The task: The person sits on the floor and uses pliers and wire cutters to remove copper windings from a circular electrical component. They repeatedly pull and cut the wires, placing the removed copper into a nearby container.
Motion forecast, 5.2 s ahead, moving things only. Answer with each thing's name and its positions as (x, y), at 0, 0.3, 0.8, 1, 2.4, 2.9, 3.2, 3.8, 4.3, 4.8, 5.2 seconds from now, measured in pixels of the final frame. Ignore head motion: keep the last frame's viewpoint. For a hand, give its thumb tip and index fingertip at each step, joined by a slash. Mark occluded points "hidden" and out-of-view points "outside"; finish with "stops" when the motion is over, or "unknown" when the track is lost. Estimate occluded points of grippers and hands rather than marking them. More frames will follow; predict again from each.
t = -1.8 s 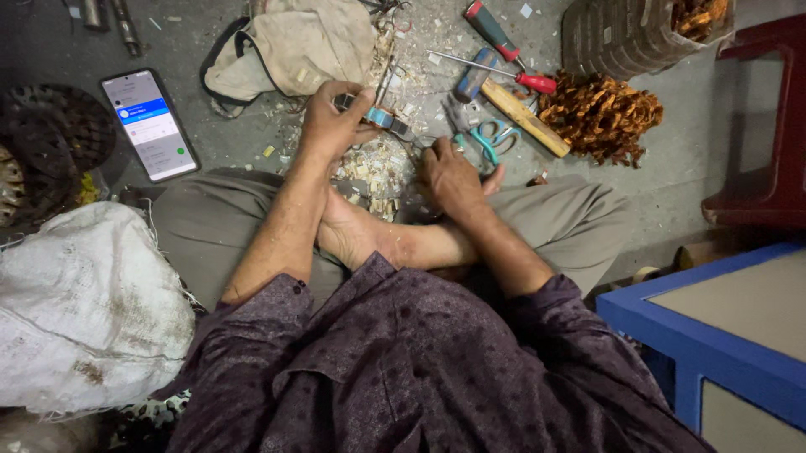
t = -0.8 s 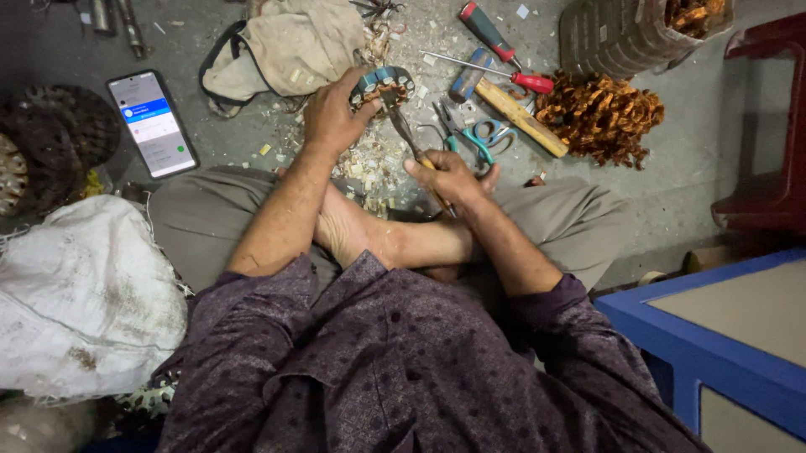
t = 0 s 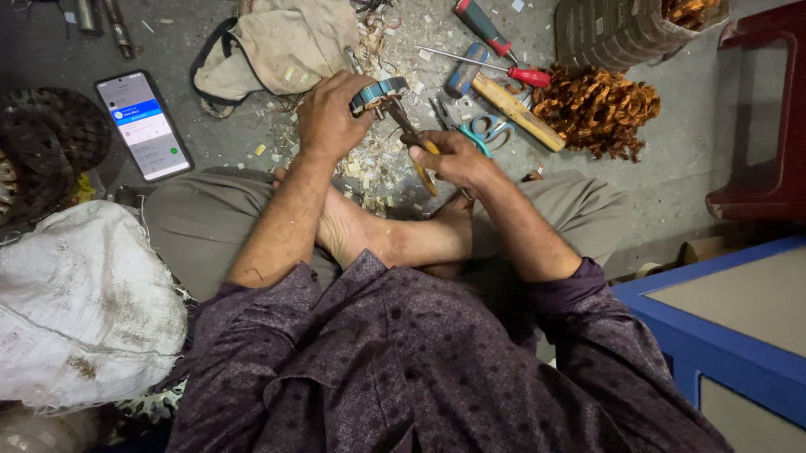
circular motor stator with copper windings: (378, 96) (375, 91) (369, 90) (364, 88) (363, 82) (366, 83) stops
yellow-handled pincers: (414, 142) (411, 133) (405, 131) (399, 129) (406, 127) (413, 125) stops
left hand: (369, 114)/(370, 82) (367, 110)/(366, 76) (363, 107)/(364, 70) (356, 106)/(359, 78) (361, 101)/(353, 64) (368, 99)/(358, 66) (369, 102)/(360, 72) (371, 106)/(364, 72) (374, 108)/(361, 72) (370, 99)/(364, 61) (368, 99)/(364, 63)
right hand: (412, 152)/(412, 143) (403, 146)/(410, 132) (385, 150)/(406, 148) (383, 142)/(408, 143) (392, 147)/(420, 131) (404, 142)/(398, 128) (407, 148)/(401, 131) (390, 148)/(406, 141) (391, 131)/(424, 126) (403, 143)/(396, 132) (404, 150)/(398, 136)

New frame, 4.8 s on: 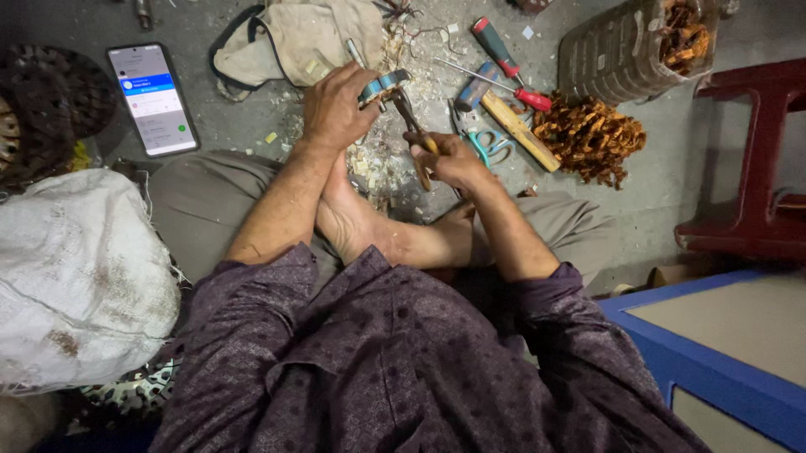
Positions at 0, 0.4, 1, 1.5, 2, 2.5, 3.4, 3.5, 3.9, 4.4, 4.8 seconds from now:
right hand: (408, 148)/(402, 137) (408, 155)/(402, 141) (394, 148)/(412, 138) (400, 135)/(425, 136) (407, 155)/(403, 138) (406, 140)/(410, 131) (401, 135)/(408, 148) (401, 145)/(407, 161) (406, 149)/(398, 134) (403, 138)/(399, 129) (390, 145)/(410, 150)

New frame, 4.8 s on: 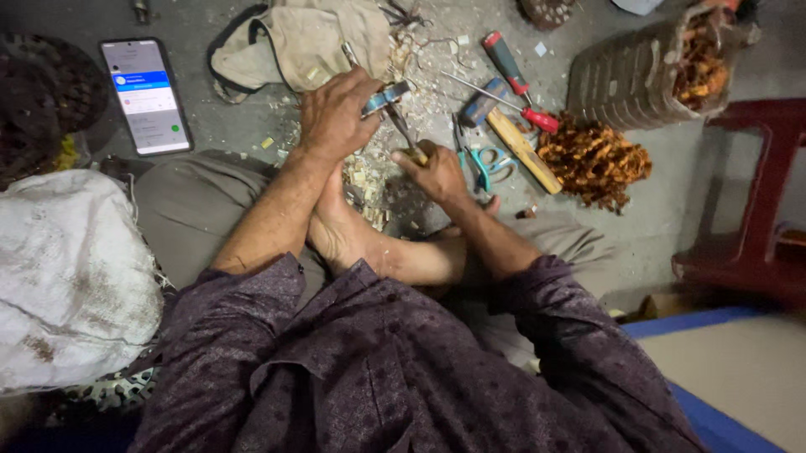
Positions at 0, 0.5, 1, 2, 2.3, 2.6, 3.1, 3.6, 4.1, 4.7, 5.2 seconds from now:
left hand: (374, 116)/(379, 85) (386, 112)/(387, 73) (377, 107)/(378, 69) (369, 116)/(379, 78) (369, 111)/(377, 69) (376, 105)/(378, 66) (379, 105)/(379, 70) (382, 109)/(386, 74) (380, 111)/(381, 74) (375, 106)/(382, 67) (379, 113)/(388, 70)
right hand: (390, 154)/(411, 160) (396, 139)/(419, 155) (401, 158)/(401, 145) (382, 144)/(407, 149) (388, 147)/(418, 151) (397, 149)/(417, 165) (406, 161)/(400, 147) (414, 150)/(422, 138) (395, 137)/(416, 147) (410, 161)/(404, 149) (405, 156)/(405, 148)

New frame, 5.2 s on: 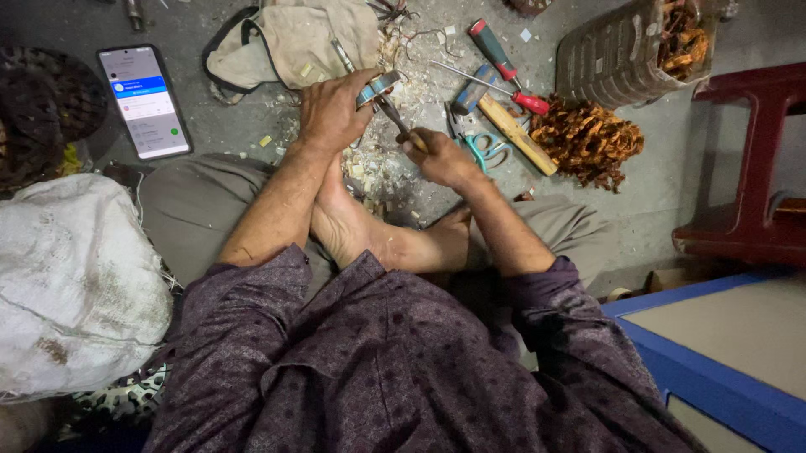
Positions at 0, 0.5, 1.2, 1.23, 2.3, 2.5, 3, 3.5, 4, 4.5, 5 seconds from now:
right hand: (401, 148)/(400, 142) (388, 143)/(412, 157) (399, 150)/(392, 150) (399, 150)/(392, 147) (391, 142)/(405, 157) (380, 145)/(403, 150) (389, 128)/(403, 134) (396, 148)/(392, 140) (394, 145)/(416, 135) (377, 141)/(404, 145) (403, 147)/(405, 153)

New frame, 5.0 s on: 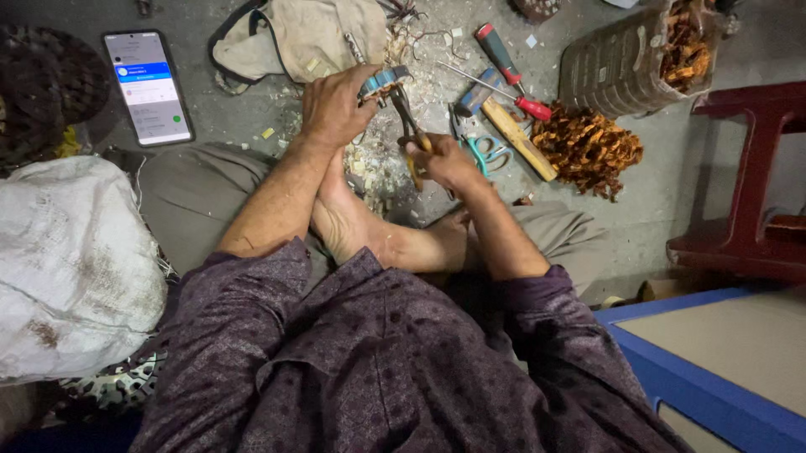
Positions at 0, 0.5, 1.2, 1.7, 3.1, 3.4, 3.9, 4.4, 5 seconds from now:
circular motor stator with copper windings: (383, 83) (386, 87) (385, 92) (385, 86) (383, 92) (379, 80) (381, 63) (376, 63) (376, 68)
yellow-handled pincers: (413, 136) (413, 135) (406, 124) (417, 138) (415, 130) (410, 150) (395, 180) stops
teal-handled needle-nose pliers: (465, 141) (465, 141) (465, 141) (465, 141) (465, 141) (465, 141) (462, 140) (471, 143) (415, 153)
left hand: (378, 98)/(379, 64) (377, 106)/(385, 66) (380, 111)/(382, 74) (381, 102)/(383, 63) (378, 109)/(383, 73) (379, 93)/(381, 56) (371, 50)/(371, 33) (372, 52)/(360, 32) (373, 50)/(356, 33)
right hand: (405, 147)/(407, 152) (409, 152)/(405, 141) (384, 138)/(409, 146) (399, 142)/(399, 159) (395, 140)/(417, 152) (397, 162)/(409, 184) (445, 157)/(478, 144) (462, 143)/(478, 148) (432, 166)/(417, 162)

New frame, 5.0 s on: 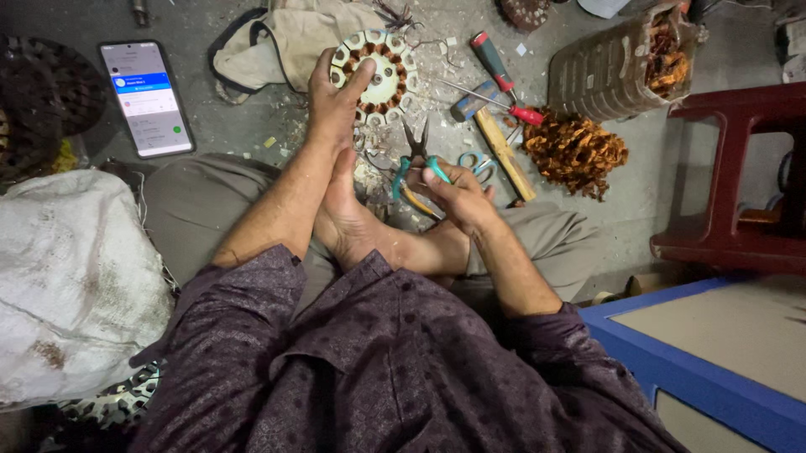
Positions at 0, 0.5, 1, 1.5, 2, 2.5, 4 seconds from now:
circular motor stator with copper windings: (374, 77) (380, 80) (392, 87) stops
teal-handled needle-nose pliers: (418, 160) (418, 159) (409, 164) (414, 179) (426, 167) (422, 163) (413, 171)
left hand: (373, 59)/(353, 42) (382, 66)/(368, 53) (396, 84)/(383, 70) (390, 75)/(379, 57) (388, 80)/(379, 63) (390, 78)/(378, 65) (392, 78)/(362, 52)
right hand: (430, 171)/(414, 167) (417, 164)/(406, 173) (421, 164)/(421, 198) (423, 189)/(407, 198) (422, 182)/(417, 188) (420, 179)/(416, 182) (430, 174)/(421, 200)

